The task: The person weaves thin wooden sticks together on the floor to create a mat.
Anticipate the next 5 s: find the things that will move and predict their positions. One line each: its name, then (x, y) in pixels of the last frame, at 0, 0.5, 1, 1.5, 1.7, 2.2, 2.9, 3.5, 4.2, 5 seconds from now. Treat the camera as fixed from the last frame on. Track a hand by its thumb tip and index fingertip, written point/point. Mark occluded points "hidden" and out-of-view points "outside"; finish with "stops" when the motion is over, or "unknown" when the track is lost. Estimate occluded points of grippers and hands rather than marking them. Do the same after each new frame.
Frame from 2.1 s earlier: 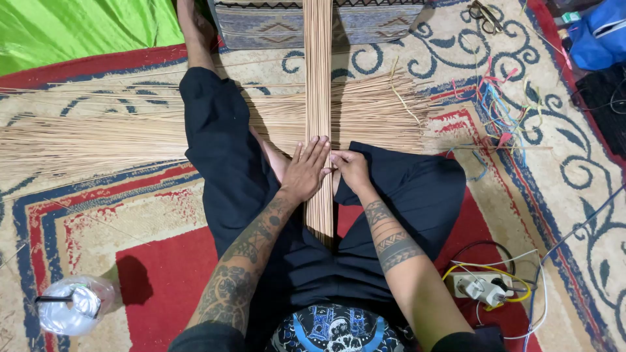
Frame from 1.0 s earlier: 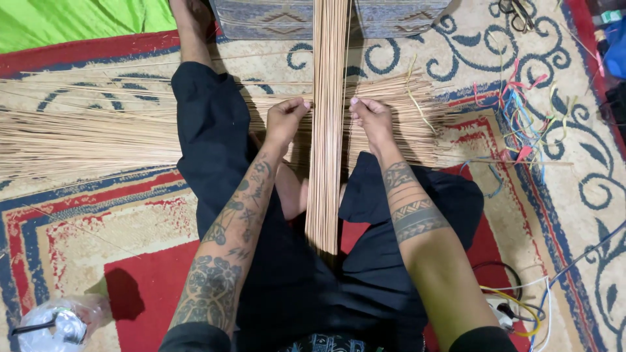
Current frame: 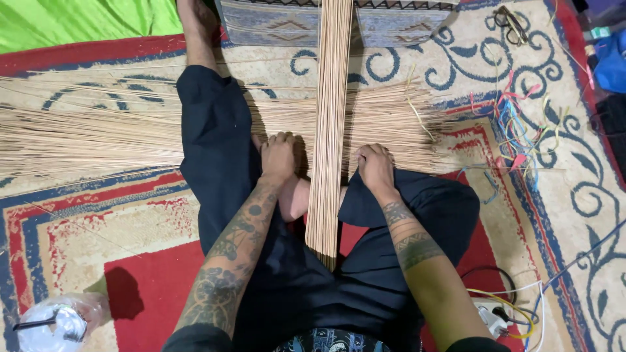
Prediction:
long thin wooden stick: hidden hidden (296, 162) (289, 153) (303, 140) (348, 137) (356, 143) (312, 121) (237, 122) (262, 113)
left hand: (291, 152)/(293, 141) (298, 149)/(299, 152) (305, 158)/(309, 160) (295, 154)/(300, 150) (288, 145)/(289, 143) (289, 136)/(286, 137) (299, 147)/(301, 145) (273, 125)/(268, 106) (180, 112)/(177, 103) (219, 104)/(220, 96)
right hand: (357, 157)/(357, 154) (352, 172)/(350, 159) (323, 169)/(339, 175) (352, 154)/(351, 152) (427, 148)/(426, 146) (480, 158)/(475, 152) (414, 145)/(410, 146) (402, 143)/(399, 147) (402, 149)/(403, 145) (423, 153)/(412, 146)

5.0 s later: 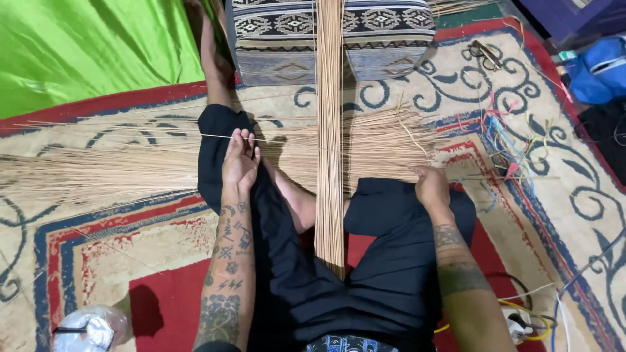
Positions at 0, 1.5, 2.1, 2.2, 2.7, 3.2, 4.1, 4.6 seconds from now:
long thin wooden stick: (274, 142) (276, 145) (306, 162) (305, 164) (286, 168) (277, 165) (278, 166) (282, 164)
left hand: (238, 136)/(239, 130) (327, 143)/(326, 134) (339, 163)/(342, 152) (334, 165)/(333, 155) (315, 167)/(317, 154) (300, 159)/(301, 145) (313, 163)/(315, 153) (318, 163)/(321, 154)
right hand: (419, 171)/(409, 166) (363, 153)/(362, 156) (399, 172)/(391, 167) (400, 174)/(391, 166) (374, 177)/(371, 158) (390, 166)/(382, 149) (385, 165)/(383, 159) (380, 166)/(376, 160)

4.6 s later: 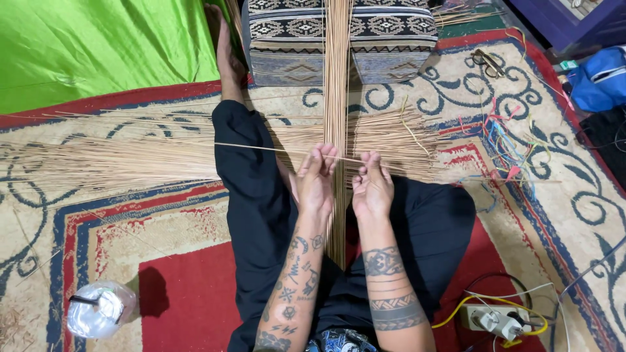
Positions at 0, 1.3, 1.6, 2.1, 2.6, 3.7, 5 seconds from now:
left hand: (317, 150)/(320, 142) (305, 149)/(309, 137) (305, 151)/(306, 141) (302, 151)/(300, 145) (337, 154)/(338, 141) (332, 151)/(327, 142) (325, 152)/(326, 146)
right hand: (375, 155)/(372, 150) (391, 158)/(387, 152) (387, 158)/(383, 149) (381, 159)/(377, 149) (381, 158)/(376, 147) (354, 157)/(352, 148) (369, 158)/(364, 156)

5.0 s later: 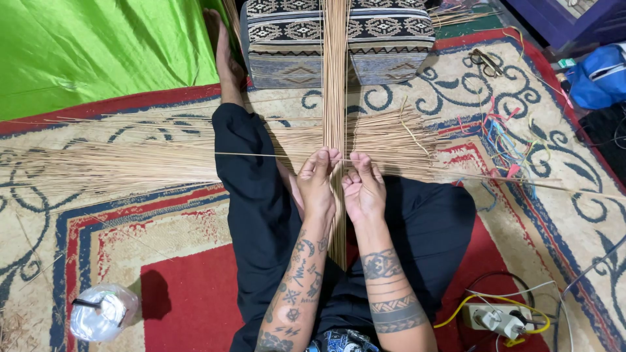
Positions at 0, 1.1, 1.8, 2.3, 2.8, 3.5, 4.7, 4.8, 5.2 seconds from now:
long thin wooden stick: (293, 157) (280, 154) (270, 146) (261, 147) (256, 160) (262, 146) (273, 153) (269, 147) (273, 144)
left hand: (324, 153)/(325, 147) (299, 152)/(302, 150) (302, 151)/(302, 137) (318, 153)/(318, 143) (341, 159)/(344, 146) (343, 162)/(347, 150) (310, 153)/(312, 145) (329, 158)/(330, 144) (323, 156)/(322, 155)
right hand: (368, 158)/(363, 156) (371, 157)/(370, 145) (361, 161)/(360, 155) (377, 160)/(373, 153) (381, 161)/(379, 156) (371, 159)/(368, 165) (362, 159)/(356, 154) (355, 160)/(350, 154) (364, 161)/(353, 157)

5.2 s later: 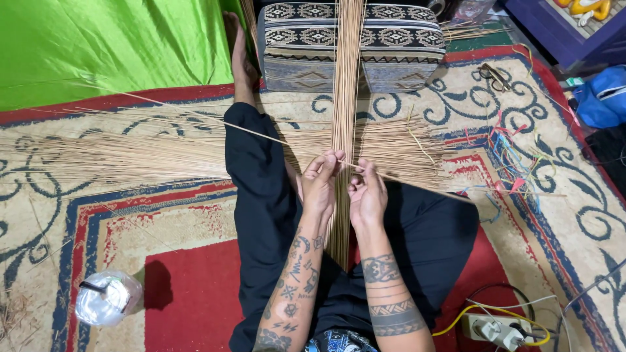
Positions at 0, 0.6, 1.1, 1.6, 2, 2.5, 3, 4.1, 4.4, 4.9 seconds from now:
long thin wooden stick: (284, 143) (281, 157) (275, 152) (273, 154) (264, 145) (256, 151) (256, 154) (263, 150) (258, 152) (251, 150)
left hand: (332, 157)/(331, 156) (323, 157)/(320, 154) (324, 159)/(319, 147) (332, 161)/(325, 149) (336, 165)/(327, 146) (335, 165)/(326, 147) (331, 162)/(327, 146) (323, 162)/(319, 151) (316, 160)/(313, 154) (334, 162)/(333, 151)
right hand: (371, 164)/(361, 160) (376, 164)/(377, 155) (381, 165)/(383, 158) (389, 168)/(391, 163) (388, 173)/(397, 163) (389, 172)/(394, 163) (393, 172)/(393, 162) (388, 175)/(390, 168) (391, 170)/(390, 170) (396, 170)/(394, 164)

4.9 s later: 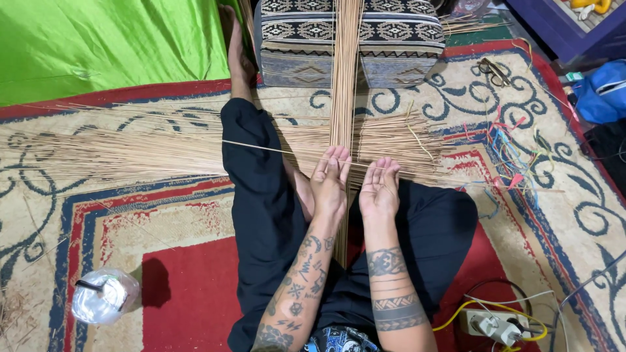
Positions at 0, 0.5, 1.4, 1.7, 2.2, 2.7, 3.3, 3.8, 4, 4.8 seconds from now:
long thin wooden stick: (249, 146) (246, 156) (241, 151) (239, 160) (233, 154) (231, 154) (310, 90) (347, 105) (369, 106) (354, 102)
left hand: (334, 158)/(333, 147) (339, 157)/(338, 147) (344, 158)/(344, 148) (313, 157)/(309, 154) (318, 156)/(314, 152) (335, 159)/(323, 141) (340, 170)/(338, 154) (343, 191)/(344, 182) (348, 200)/(351, 192) (341, 198)/(341, 190)
right hand: (396, 166)/(394, 159) (396, 164)/(393, 158) (398, 165)/(395, 163) (393, 162)/(393, 154) (382, 164)/(378, 156) (375, 167)/(376, 168) (335, 214)/(335, 206) (339, 224)/(338, 219) stops

